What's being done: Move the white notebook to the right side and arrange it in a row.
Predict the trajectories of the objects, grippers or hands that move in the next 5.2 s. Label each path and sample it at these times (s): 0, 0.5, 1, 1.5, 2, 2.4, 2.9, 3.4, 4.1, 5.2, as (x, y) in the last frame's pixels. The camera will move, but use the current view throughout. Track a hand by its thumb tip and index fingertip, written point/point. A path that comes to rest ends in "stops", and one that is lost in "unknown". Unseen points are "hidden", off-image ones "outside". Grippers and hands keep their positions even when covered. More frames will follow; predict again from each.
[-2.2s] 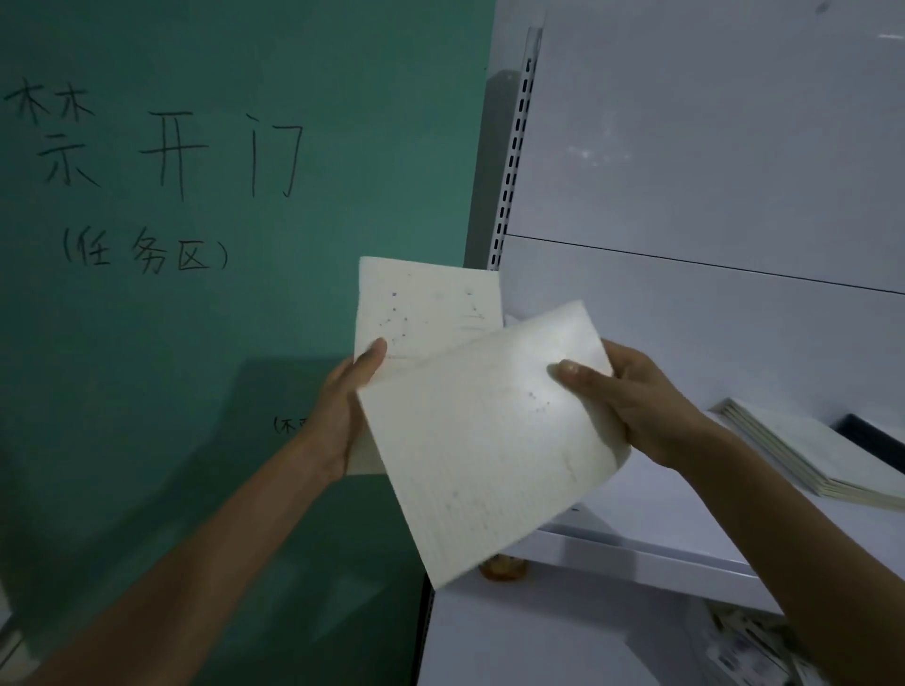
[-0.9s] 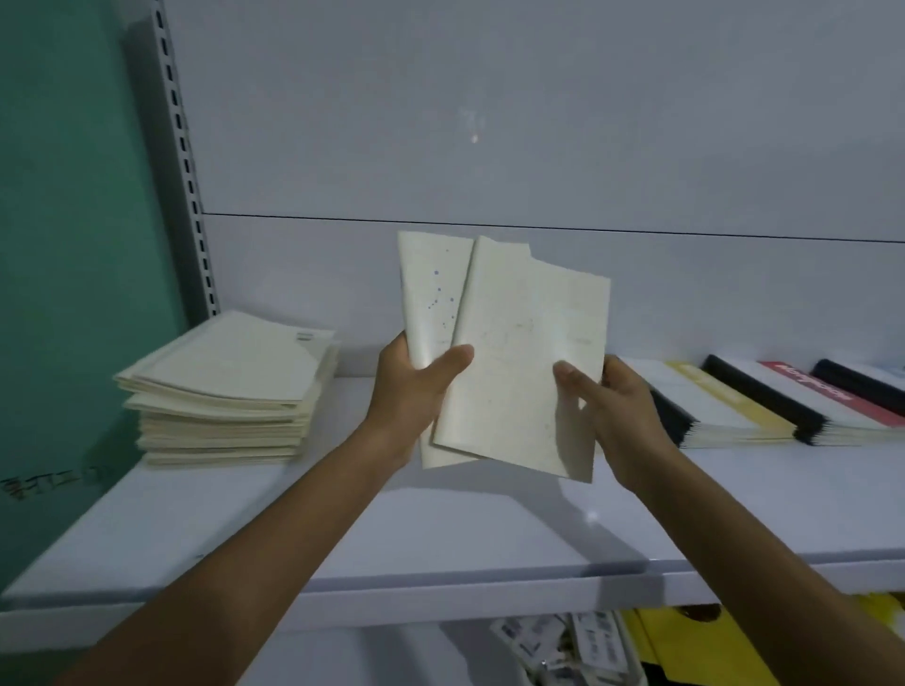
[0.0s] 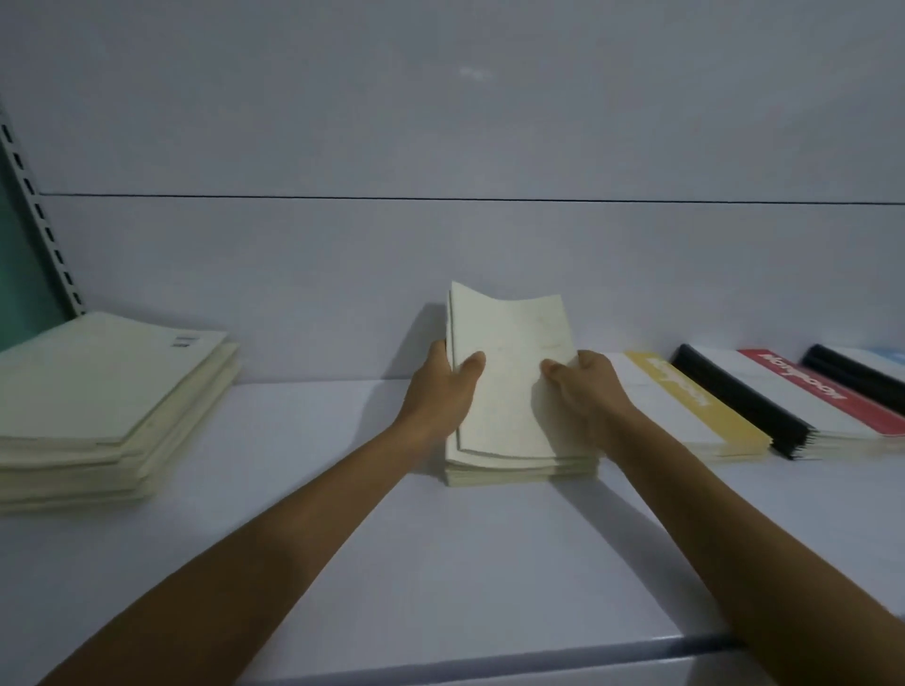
white notebook: (513, 372) (500, 400) (519, 404) (526, 408) (503, 391) (497, 402) stops
white notebook: (99, 375) (99, 375) (99, 375) (99, 375) (99, 375) (99, 375) (99, 375) (132, 350) (114, 383) outside
left hand: (481, 349)/(469, 350) (476, 358)/(451, 349) (533, 433)/(521, 396) (541, 471)/(525, 415) (543, 468)/(520, 419) (509, 424)/(498, 405) (191, 492)/(211, 488) outside outside outside
right hand: (548, 357)/(552, 362) (523, 364)/(534, 354) (539, 366)/(551, 379) (535, 374)/(544, 358) (519, 404)/(522, 395) (509, 362)/(508, 352) (201, 405)/(214, 406) outside/(52, 398) outside outside/(18, 374)

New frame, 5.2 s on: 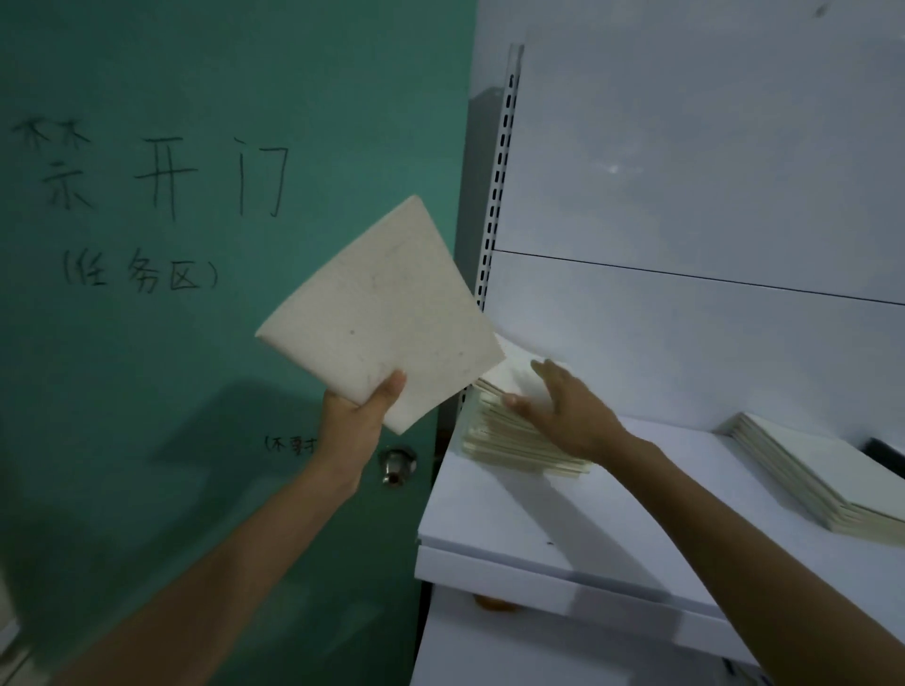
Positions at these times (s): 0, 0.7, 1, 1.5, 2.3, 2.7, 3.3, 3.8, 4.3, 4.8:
white notebook: (382, 314) (389, 355) (404, 307) (422, 308) (384, 285) (569, 356) (795, 423) hidden hidden hidden
white notebook: (520, 371) (603, 340) (615, 342) (482, 300) (464, 352) (647, 416) (893, 465) (839, 463) (830, 471) (832, 469)
left hand: (406, 371)/(392, 350) (390, 385)/(380, 383) (404, 356)/(385, 369) (443, 345)/(433, 351) (450, 348)/(450, 347) (654, 399)/(652, 402) (879, 468)/(858, 457) (874, 464)/(840, 447) outside/(816, 423) outside/(803, 434)
right hand: (500, 392)/(528, 368) (649, 337)/(636, 345) (667, 329)/(648, 322) (482, 314)/(463, 288) (467, 479)/(467, 405) (707, 410)/(680, 414) outside (883, 454)/(880, 460) (881, 466)/(871, 450) (888, 461)/(859, 447)

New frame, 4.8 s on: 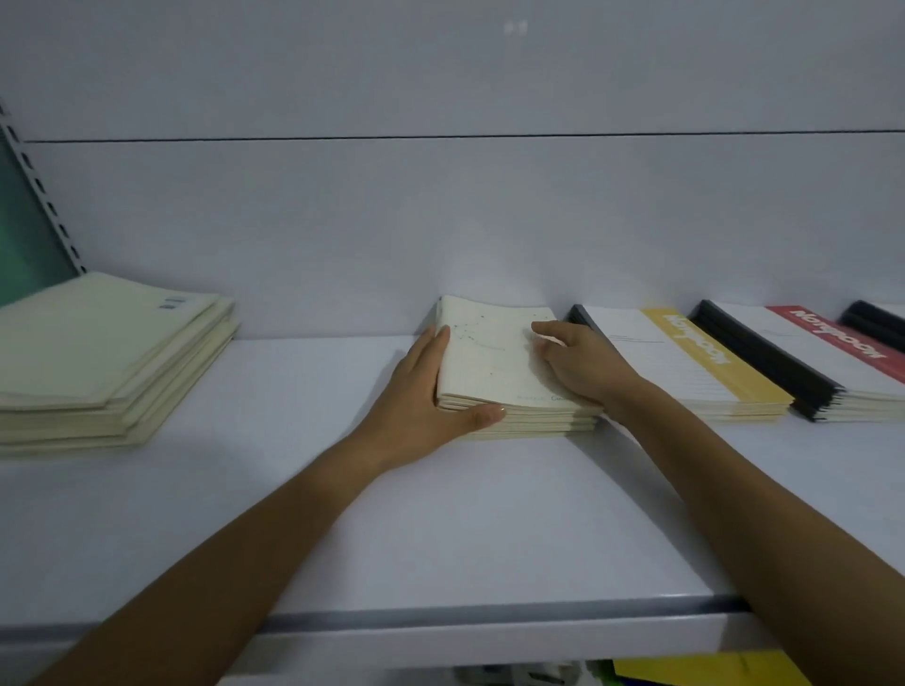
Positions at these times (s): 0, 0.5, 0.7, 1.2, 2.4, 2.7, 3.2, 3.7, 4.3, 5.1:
white notebook: (88, 337) (88, 337) (88, 337) (88, 337) outside outside outside outside outside (122, 255)
white notebook: hidden hidden hidden hidden hidden outside outside outside outside (88, 306)
left hand: (505, 413)/(446, 324) (465, 386)/(448, 326) (340, 354)/(341, 314) outside outside outside outside outside outside outside/(38, 285)
right hand: (540, 335)/(532, 322) (474, 312)/(474, 304) (377, 314)/(374, 311) outside outside outside outside outside outside (77, 376)/(193, 321)

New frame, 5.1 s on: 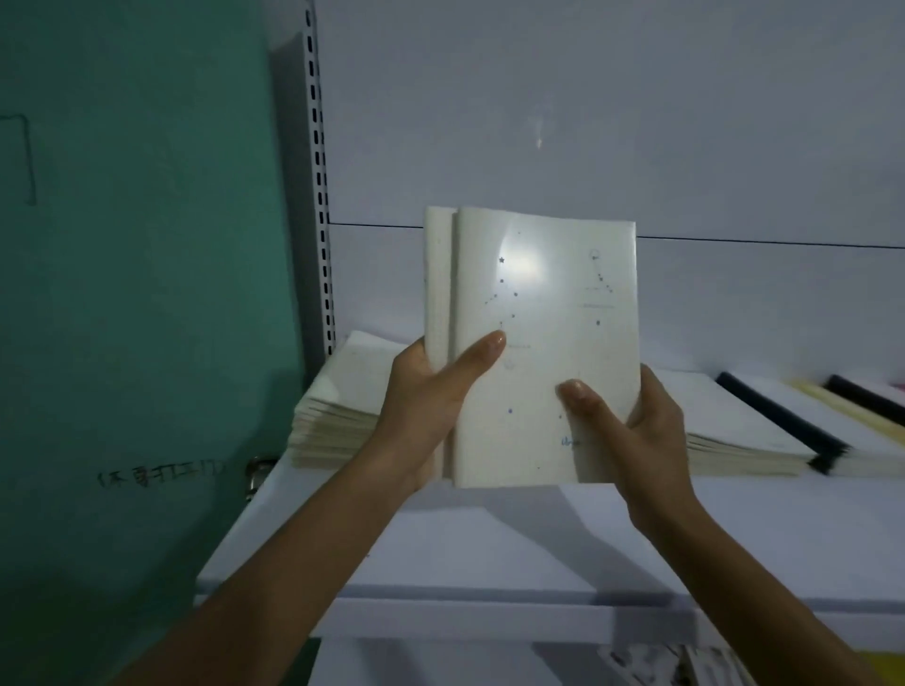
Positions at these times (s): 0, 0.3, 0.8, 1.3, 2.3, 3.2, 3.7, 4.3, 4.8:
white notebook: (440, 311) (579, 315) (673, 320) (633, 367) hidden hidden hidden hidden hidden
white notebook: (546, 348) (683, 357) (770, 343) (712, 373) (699, 398) (671, 391) stops
white notebook: (356, 375) (356, 375) (356, 375) (356, 375) (356, 375) (356, 375) (384, 390) (353, 386) (201, 350)
left hand: (502, 337)/(495, 332) (641, 328)/(630, 329) (689, 329)/(714, 315) (642, 364)/(651, 353) (662, 394)/(656, 367) (431, 400)/(444, 398) (290, 428)/(307, 428) (273, 445)/(285, 369) (97, 375)/(108, 380)
right hand: (571, 393)/(590, 362) (713, 383)/(721, 360) (787, 353)/(797, 346) (745, 364)/(740, 360) (727, 403)/(722, 416) (444, 364)/(439, 353) (363, 443)/(371, 391) (342, 377)/(351, 358) (269, 371)/(268, 325)

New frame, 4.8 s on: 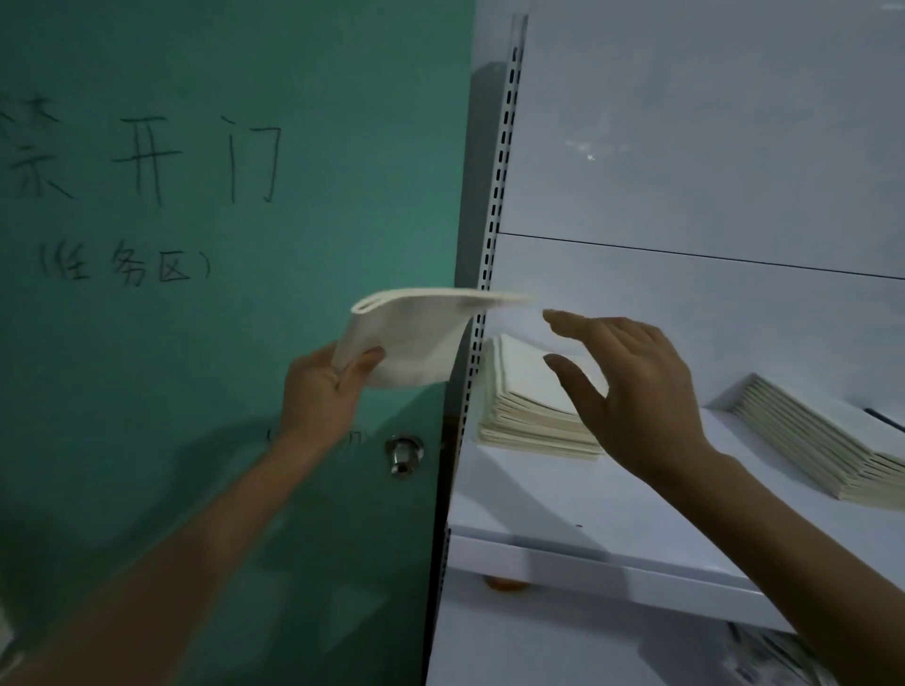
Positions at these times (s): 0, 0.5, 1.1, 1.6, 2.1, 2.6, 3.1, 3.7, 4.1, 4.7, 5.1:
white notebook: (421, 334) (402, 348) (464, 373) (415, 386) (401, 351) (426, 322) (533, 312) (570, 333) (667, 351) hidden hidden
white notebook: (537, 376) (537, 376) (537, 376) (558, 382) (640, 384) (558, 425) (587, 425) (658, 421) (799, 427) outside outside
left hand: (380, 345)/(369, 351) (360, 383)/(350, 382) (379, 344)/(431, 360) (381, 374)/(378, 366) (376, 346)/(372, 332) (392, 333)/(391, 316) (530, 385)/(528, 362) (605, 408)/(602, 385) (740, 407)/(727, 392) outside outside
right hand: (549, 356)/(547, 319) (501, 366)/(485, 376) (507, 389)/(495, 356) (540, 433)/(543, 396) (696, 374)/(698, 368) (652, 352)/(634, 334) (633, 341)/(640, 332) (721, 429)/(699, 409) (832, 481)/(820, 452) outside outside

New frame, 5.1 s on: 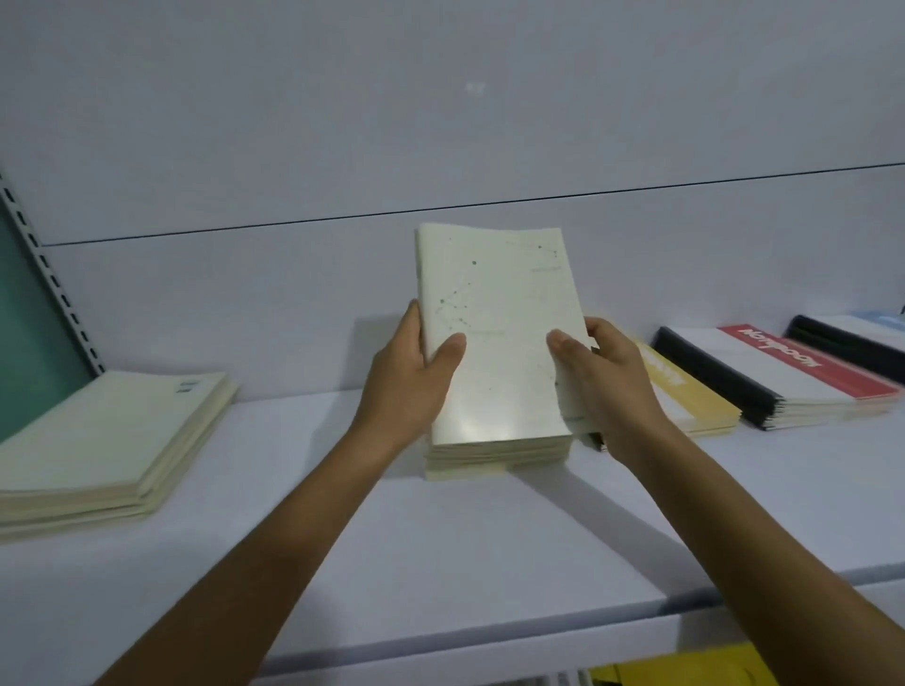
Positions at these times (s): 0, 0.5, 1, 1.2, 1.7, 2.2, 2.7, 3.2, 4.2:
white notebook: (502, 335) (482, 377) (485, 379) (486, 380) (490, 379) (485, 372) stops
white notebook: (106, 429) (106, 429) (106, 429) (106, 429) (106, 429) (106, 429) (106, 429) (129, 420) outside
left hand: (457, 330)/(457, 307) (439, 365)/(441, 349) (436, 376)/(443, 344) (436, 376)/(445, 348) (435, 378)/(460, 382) (443, 373)/(452, 385) (272, 396)/(282, 385) outside outside
right hand: (559, 330)/(555, 325) (518, 375)/(524, 384) (517, 354)/(521, 364) (514, 353)/(521, 365) (520, 345)/(529, 351) (506, 364)/(502, 349) (315, 403)/(308, 382) outside/(59, 417) outside

